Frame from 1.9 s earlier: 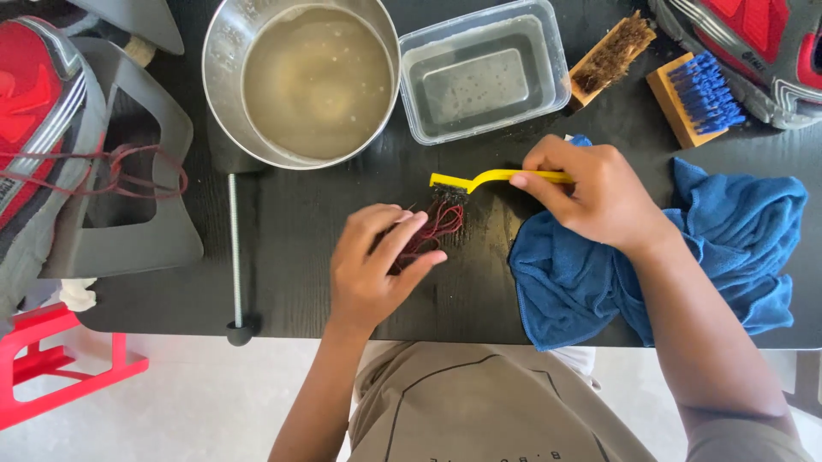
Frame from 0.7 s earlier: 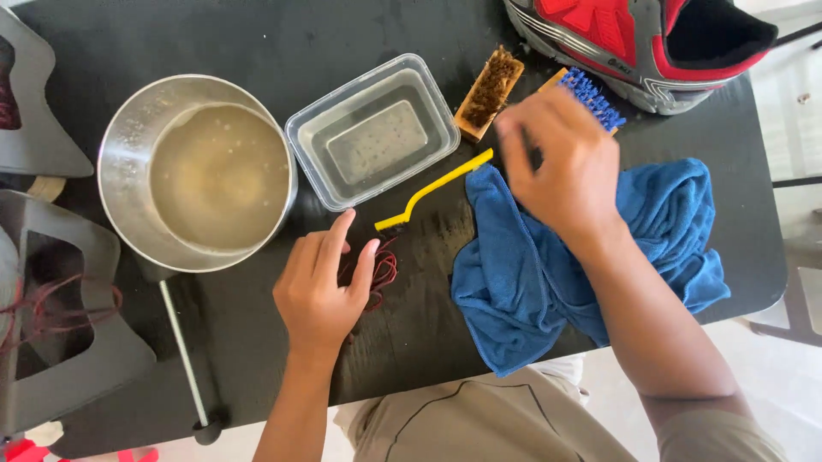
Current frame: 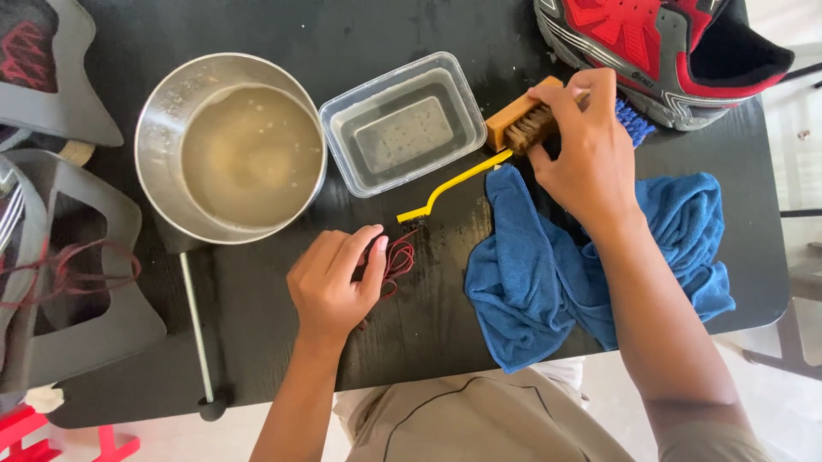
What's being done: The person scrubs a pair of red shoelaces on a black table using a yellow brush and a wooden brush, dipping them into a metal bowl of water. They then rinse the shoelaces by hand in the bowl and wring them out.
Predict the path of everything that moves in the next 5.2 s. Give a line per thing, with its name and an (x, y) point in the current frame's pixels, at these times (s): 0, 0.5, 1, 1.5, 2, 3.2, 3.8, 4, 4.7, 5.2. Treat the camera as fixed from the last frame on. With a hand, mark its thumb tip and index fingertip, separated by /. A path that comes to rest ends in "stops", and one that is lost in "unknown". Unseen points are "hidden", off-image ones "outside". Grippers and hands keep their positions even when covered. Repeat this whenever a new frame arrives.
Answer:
wooden brush with brown bristles: (528, 117) (540, 129) (491, 132) (410, 118) (416, 126) (404, 135) (412, 234) (384, 277) (386, 273) (375, 290)
bunch of wet dark red shoelaces: (397, 259) (397, 259) (397, 259) (397, 259) (397, 259) (384, 278) (380, 275) (371, 283) (445, 213) (445, 226)
left hand: (374, 234)/(377, 233) (355, 242)/(361, 243) (335, 247)/(334, 229) (372, 243)/(363, 209) (370, 241)/(366, 215) (347, 310)/(342, 302) (344, 303)/(344, 309) stops
right hand: (540, 141)/(540, 94) (524, 150)/(551, 111) (486, 168)/(490, 111) (376, 154)/(386, 98) (384, 158)/(385, 102) (394, 122)/(399, 119) (383, 256)/(387, 233) (357, 305)/(356, 271) (349, 312)/(346, 283) (332, 343)/(336, 303)

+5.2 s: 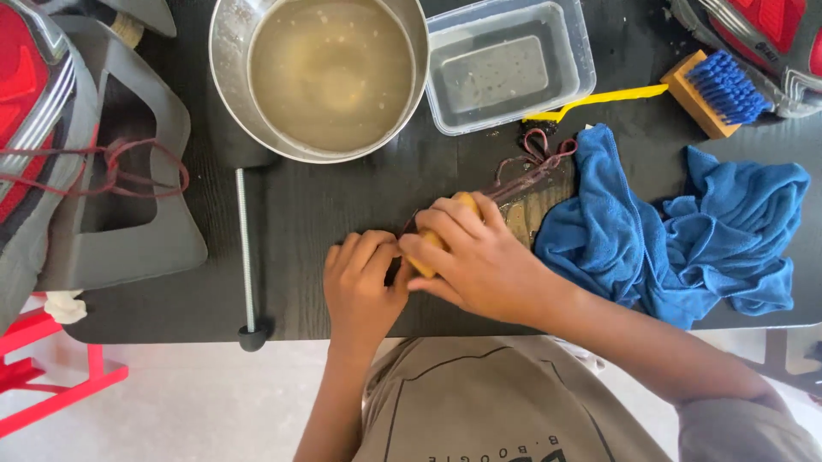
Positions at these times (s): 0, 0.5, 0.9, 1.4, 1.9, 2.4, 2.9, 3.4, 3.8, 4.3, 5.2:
wooden brush with brown bristles: (446, 235) (485, 214) (586, 137) (618, 139) (671, 142) (511, 225) (541, 176) (590, 136) (580, 140) (562, 149) (648, 131)
bunch of wet dark red shoelaces: (514, 180) (420, 235) (464, 205) (458, 218) (497, 204) (436, 236) (448, 225) (467, 205) (468, 202) (450, 210) (489, 193)
left hand: (404, 248)/(402, 257) (403, 245)/(404, 251) (403, 246)/(404, 251) (381, 270)/(387, 262) (468, 224)/(470, 192) (425, 246)/(429, 246) (417, 246)/(424, 247) (411, 242)/(421, 246) (410, 238)/(416, 246) (400, 241)/(407, 247) (442, 205)/(442, 177)
right hand: (400, 283)/(406, 243) (434, 246)/(444, 211) (526, 169)/(551, 138) (630, 128)/(578, 120) (653, 143)/(601, 115) (446, 262)/(452, 230) (476, 224)/(474, 201) (524, 170)/(537, 140) (529, 187)/(519, 167) (501, 200)/(489, 188) (578, 148)/(575, 125)

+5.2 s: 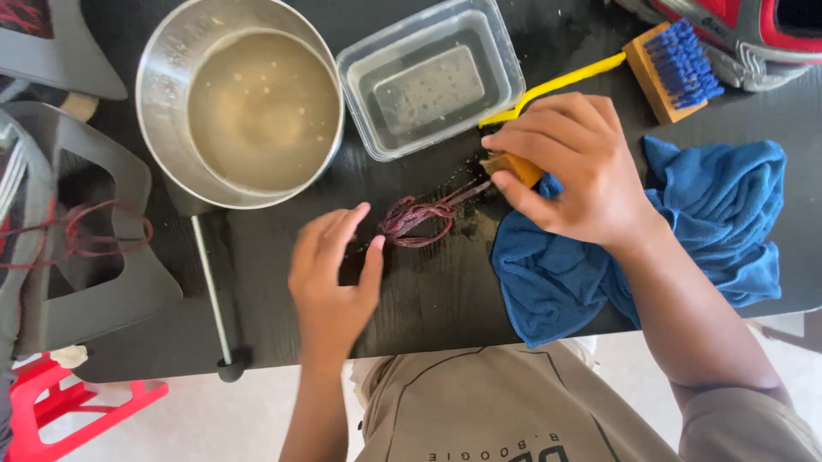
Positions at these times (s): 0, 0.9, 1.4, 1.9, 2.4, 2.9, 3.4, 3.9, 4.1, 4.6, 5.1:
wooden brush with brown bristles: (524, 163) (490, 142) (479, 157) (493, 166) (486, 164) (498, 163) (506, 155) (493, 125) stops
bunch of wet dark red shoelaces: (417, 219) (410, 221) (408, 226) (413, 224) (413, 223) (406, 217) (358, 232) (398, 230) (336, 152) (239, 145) (262, 156)
left hand: (372, 236)/(367, 210) (392, 241)/(392, 243) (389, 241)/(390, 238) (389, 240)/(392, 237) (389, 240)/(391, 235) (371, 235)/(374, 229) (326, 252)/(331, 245) (356, 248)/(359, 237) (275, 163)/(271, 162) (207, 130)/(199, 128) (243, 144)/(239, 125)
right hand: (493, 170)/(489, 145) (440, 182)/(422, 152) (422, 207)/(402, 168) (435, 200)/(422, 163) (426, 200)/(412, 172) (441, 195)/(426, 173) (459, 178)/(448, 164) (408, 271)/(397, 217) (367, 258)/(350, 240) (255, 118)/(228, 86) (269, 149)/(237, 110)

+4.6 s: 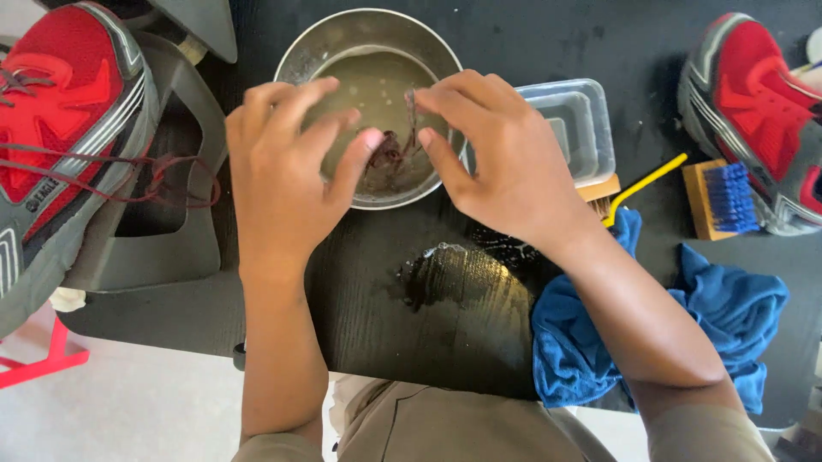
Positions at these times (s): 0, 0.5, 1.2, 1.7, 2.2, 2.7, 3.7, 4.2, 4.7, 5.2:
bunch of wet dark red shoelaces: (392, 150) (384, 162) (386, 163) (386, 163) (397, 211) (403, 147) (388, 216) (403, 169) (407, 164) (389, 182)
round metal bowl: (370, 109) (370, 109) (371, 114) (387, 188) (392, 195) stops
left hand: (376, 129)/(352, 121) (375, 147)/(372, 128) (374, 187)/(367, 200) (393, 230)/(388, 204) (384, 197)/(386, 204) (357, 149)/(347, 182) (381, 226)/(385, 226) (371, 167)/(405, 152) (390, 175)/(393, 156) (383, 204)/(384, 151)
right hand: (427, 133)/(413, 99) (404, 160)/(386, 116) (408, 194)/(445, 212) (422, 250)/(480, 260) (418, 224)/(401, 173) (432, 155)/(452, 157) (413, 225)/(417, 225) (440, 167)/(424, 128) (409, 183)/(411, 167) (409, 185)/(392, 164)

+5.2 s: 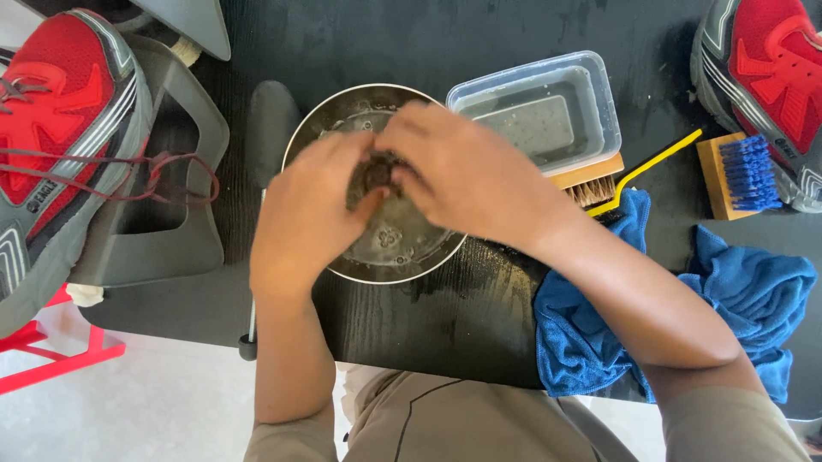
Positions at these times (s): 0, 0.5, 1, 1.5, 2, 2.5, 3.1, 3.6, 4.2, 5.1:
bunch of wet dark red shoelaces: (380, 171) (377, 190) (378, 160) (376, 159) (389, 180) (391, 197) (382, 183) (389, 190) (385, 172) (391, 172)
left hand: (376, 194)/(375, 140) (382, 198)/(368, 204) (342, 147)/(333, 184) (316, 149)/(318, 152) (344, 154)/(333, 182) (388, 218)/(388, 152) (375, 178)/(365, 188) (370, 205)/(378, 169) (347, 176)/(367, 158) (348, 193)/(421, 166)
right hand: (398, 173)/(381, 153) (400, 187)/(407, 186) (400, 158)/(394, 157) (403, 155)/(389, 154) (423, 134)/(407, 124) (409, 205)/(387, 167) (388, 176)/(412, 180) (408, 205)/(379, 152) (394, 168)/(386, 174) (402, 154)/(388, 151)

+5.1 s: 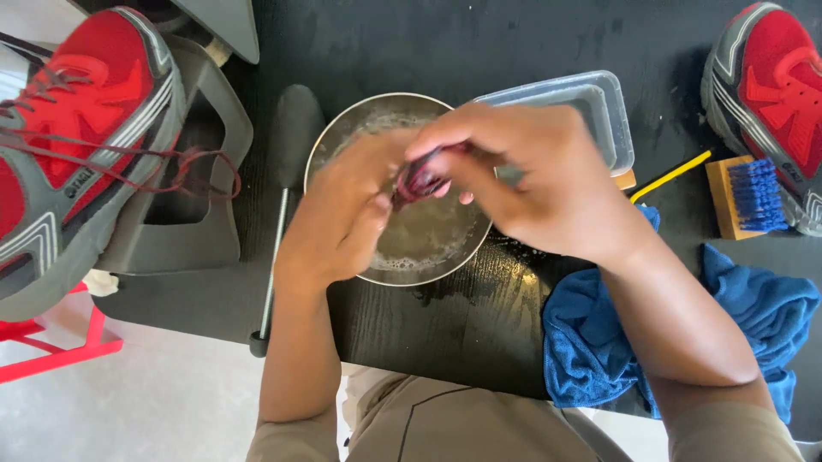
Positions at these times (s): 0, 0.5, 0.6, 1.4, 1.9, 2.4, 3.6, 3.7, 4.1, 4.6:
bunch of wet dark red shoelaces: (420, 176) (398, 145) (383, 143) (383, 163) (383, 176) (467, 156) (412, 146) (403, 153) (409, 133) (450, 101)
left hand: (383, 192)/(445, 172) (347, 172)/(364, 161) (371, 160)/(392, 132) (411, 158)/(378, 210) (367, 154)/(365, 134) (402, 230)/(363, 122) (390, 139)/(392, 142) (368, 139)/(378, 142) (358, 144)/(378, 137) (371, 153)/(375, 161)
right hand: (432, 159)/(419, 155) (435, 143)/(447, 132) (415, 162)/(418, 146) (411, 149)/(406, 170) (423, 130)/(399, 128) (439, 94)/(430, 143) (427, 155)/(389, 119) (417, 162)/(392, 148) (471, 82)/(497, 117) outside/(607, 12)

